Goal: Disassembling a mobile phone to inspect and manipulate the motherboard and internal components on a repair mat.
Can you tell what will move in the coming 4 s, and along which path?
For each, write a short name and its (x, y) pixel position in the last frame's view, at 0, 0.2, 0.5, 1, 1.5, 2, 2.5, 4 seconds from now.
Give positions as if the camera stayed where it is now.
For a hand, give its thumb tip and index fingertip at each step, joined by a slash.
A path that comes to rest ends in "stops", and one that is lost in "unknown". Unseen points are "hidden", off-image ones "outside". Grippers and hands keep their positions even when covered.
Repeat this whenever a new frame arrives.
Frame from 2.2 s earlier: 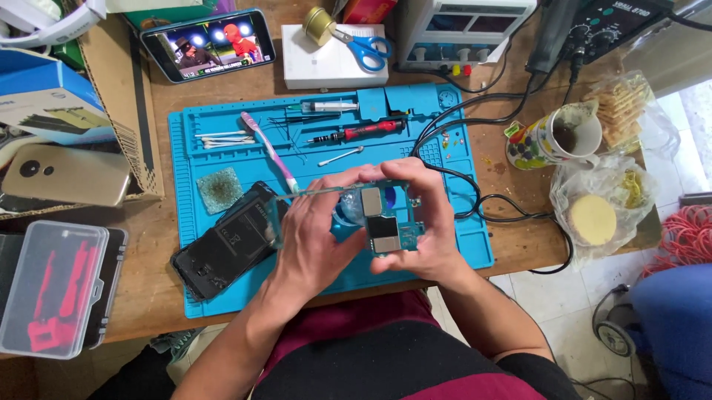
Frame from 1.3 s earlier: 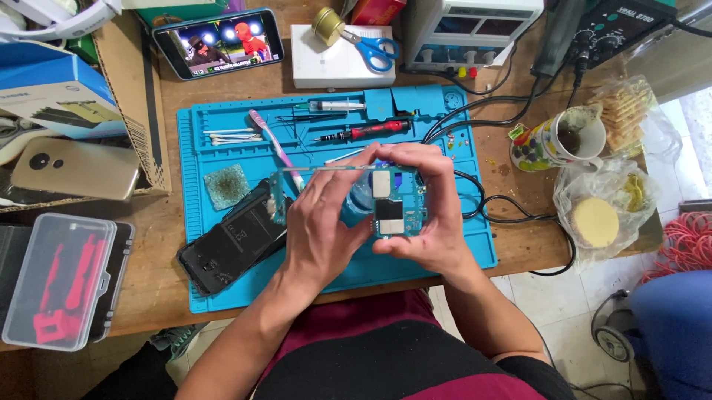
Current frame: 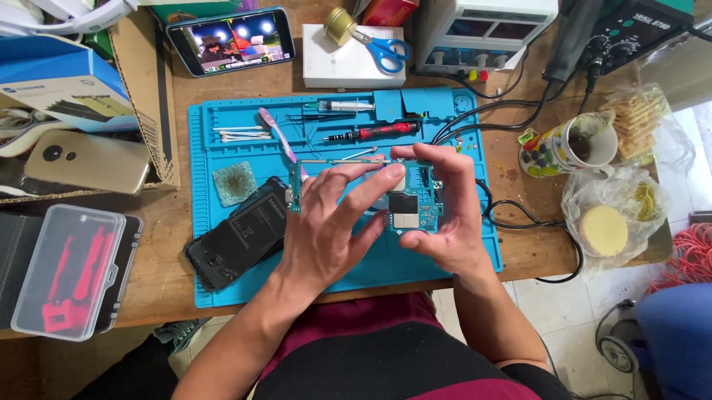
teal phone motherboard: (409, 197) (412, 196) (467, 200) (452, 262) (456, 260) (449, 224) (438, 228) (444, 231)
small red cardboard box: (386, 12) (386, 12) (386, 12) (386, 12) outside outside outside outside
left hand: (384, 207)/(400, 169) (387, 207)/(403, 170) (392, 212)/(395, 168) (315, 187)/(316, 173) outside outside outside outside
right hand: (396, 249)/(419, 146) (396, 249)/(423, 149) (444, 257)/(483, 149) (466, 307)/(442, 216) (478, 298)/(436, 218) (470, 243)/(437, 197) (452, 250)/(431, 197) (451, 255)/(431, 197)

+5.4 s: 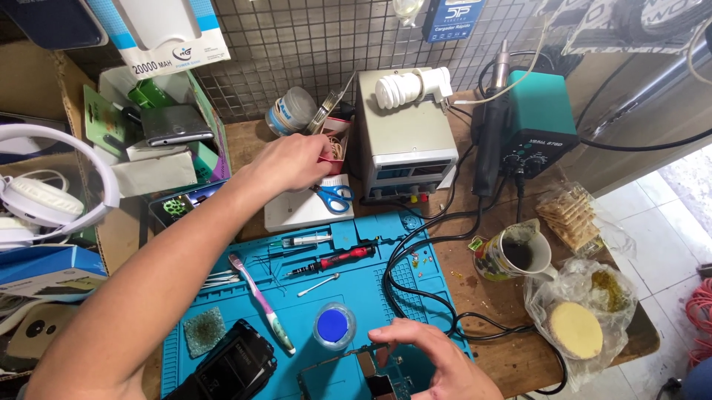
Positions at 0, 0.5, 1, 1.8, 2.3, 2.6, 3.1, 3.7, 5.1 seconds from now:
teal phone motherboard: (382, 374) (379, 377) (378, 377) (376, 380) (358, 394) (346, 379) (332, 375) stops
tan rubber band: hidden hidden (303, 156) (236, 249) (248, 390) (258, 381) outside outside outside
tan rubber band: hidden hidden hidden (254, 244) (288, 384) (312, 373) (298, 356) stops
left hand: (323, 163)/(326, 160) (322, 165)/(320, 156) (314, 160)/(309, 161) (218, 249)/(222, 259) (239, 395)/(254, 386) outside outside outside outside
right hand: outside/(373, 332) outside/(372, 331) outside/(369, 334) outside/(375, 350) outside/(355, 358) outside/(351, 344) outside outside outside

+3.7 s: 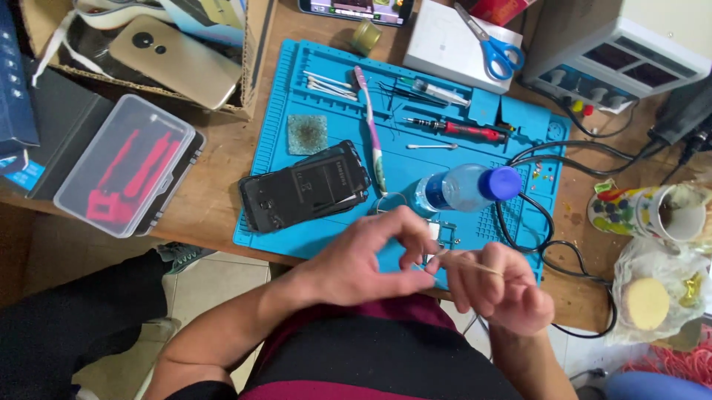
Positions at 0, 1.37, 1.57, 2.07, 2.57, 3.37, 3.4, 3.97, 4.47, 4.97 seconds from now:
teal phone motherboard: (442, 236) (442, 236) (442, 236) (442, 236) (442, 236) (442, 236) (442, 236) (458, 232) (447, 246) (512, 276)
tan rubber band: (467, 264) (444, 249) (440, 248) (437, 276) (460, 296) (473, 286) (474, 286) (507, 262) (474, 229) (571, 246)
left hand: (428, 277)/(426, 251) (439, 268)/(449, 259) (434, 259)/(439, 237) (440, 288)/(430, 273) (445, 304)/(429, 296) (443, 281)/(437, 277) (443, 281)/(437, 277) (447, 268)/(467, 248) (430, 259)/(450, 228) (453, 282)/(451, 223)
right hand: (531, 289)/(497, 298) (419, 276)/(434, 261) (431, 261)/(426, 257) (438, 289)/(426, 289) (480, 322)/(485, 316) (517, 321)/(505, 315) (518, 319)/(506, 315) (488, 275)/(480, 268) (450, 265)/(463, 226) (513, 312)/(559, 251)

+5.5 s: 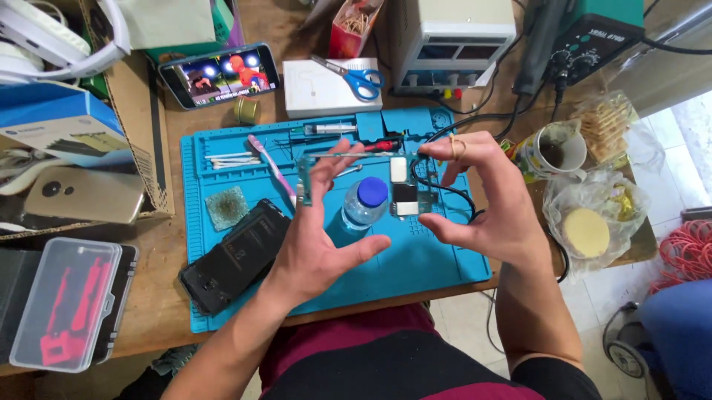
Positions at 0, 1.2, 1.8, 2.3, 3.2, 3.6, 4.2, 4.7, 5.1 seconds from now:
teal phone motherboard: (409, 187) (399, 217) (386, 215) (389, 202) (377, 217) (388, 215) (502, 233) (397, 264) (375, 263)
tan rubber band: (457, 148) (438, 170) (439, 169) (422, 165) (419, 178) (433, 178) (432, 200) (431, 218) (397, 231)
clear plastic bottle with blue cap: (365, 204) (361, 225) (355, 223) (352, 218) (348, 210) (354, 212) (354, 200) (358, 193) (358, 193)
left hand: (389, 239)/(346, 147) (366, 238)/(366, 194) (355, 228)/(356, 190) (353, 224)/(354, 183) (355, 222)/(353, 179) (368, 224)/(366, 183) (359, 217)/(359, 172) (295, 236)/(312, 206) (297, 268)/(316, 254)
right hand: (420, 217)/(435, 152) (417, 255)/(419, 177) (417, 258)/(416, 171) (432, 237)/(404, 167) (389, 256)/(398, 178) (398, 254)/(413, 178) (525, 278)/(533, 189) (429, 298)/(415, 228) (399, 287)/(386, 240)

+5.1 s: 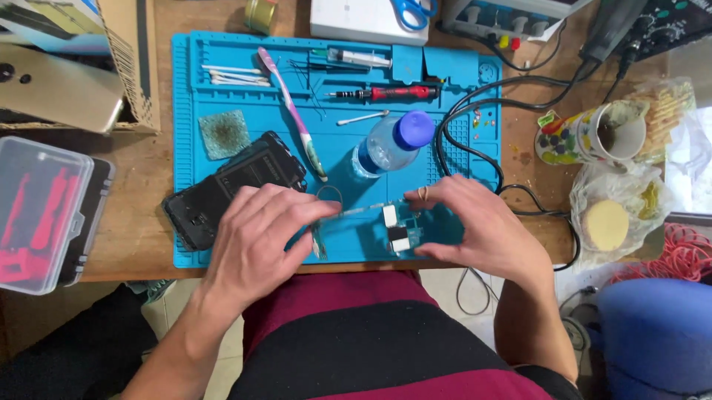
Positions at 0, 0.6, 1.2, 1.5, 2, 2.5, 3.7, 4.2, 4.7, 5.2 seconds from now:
teal phone motherboard: (400, 229) (381, 217) (381, 217) (381, 217) (381, 217) (381, 217) (381, 217) (381, 217) (381, 217) (383, 232)
tan rubber band: (423, 194) (442, 196) (378, 217) (364, 227) (364, 249) (439, 236) (390, 216) (399, 236) (412, 236) (421, 205)
left hand: (307, 220)/(333, 208) (299, 253)/(342, 214) (288, 226)/(331, 201) (356, 236)/(357, 216) (352, 263)/(331, 258) (377, 224)/(367, 225) (324, 213)/(308, 207) (395, 233)/(391, 223) (398, 241)/(392, 231) (376, 256)/(387, 210)
right hand: (414, 256)/(409, 203) (434, 213)/(421, 200) (382, 224)/(356, 218) (361, 243)/(344, 235) (388, 252)/(384, 243) (510, 246)/(500, 246) (475, 213)/(461, 222) (409, 236)/(407, 247) (425, 232)/(429, 232) (430, 214)/(434, 215)

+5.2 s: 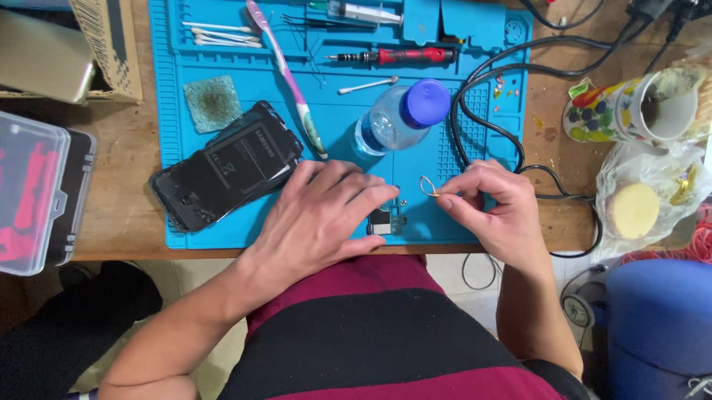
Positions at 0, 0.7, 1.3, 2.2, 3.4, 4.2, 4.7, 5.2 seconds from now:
teal phone motherboard: (385, 217) (370, 212) (365, 211) (360, 211) (355, 203) (362, 202) (366, 212) (347, 200)
tan rubber band: (428, 187) (390, 200) (389, 197) (386, 193) hidden hidden (386, 203) (381, 205)
left hand: (377, 240)/(389, 192) (370, 250)/(350, 192) (363, 250)/(347, 189) (357, 240)/(359, 191) (354, 232)/(368, 198) (360, 227)/(367, 189) (360, 236)/(363, 203) (344, 227)/(340, 187)
right hand: (437, 197)/(442, 199) (395, 215)/(394, 209) (393, 208)/(392, 206) (379, 202)/(387, 198) (386, 200)/(390, 195) (387, 204)/(391, 199) (387, 207)/(398, 180) (402, 204)/(402, 180)

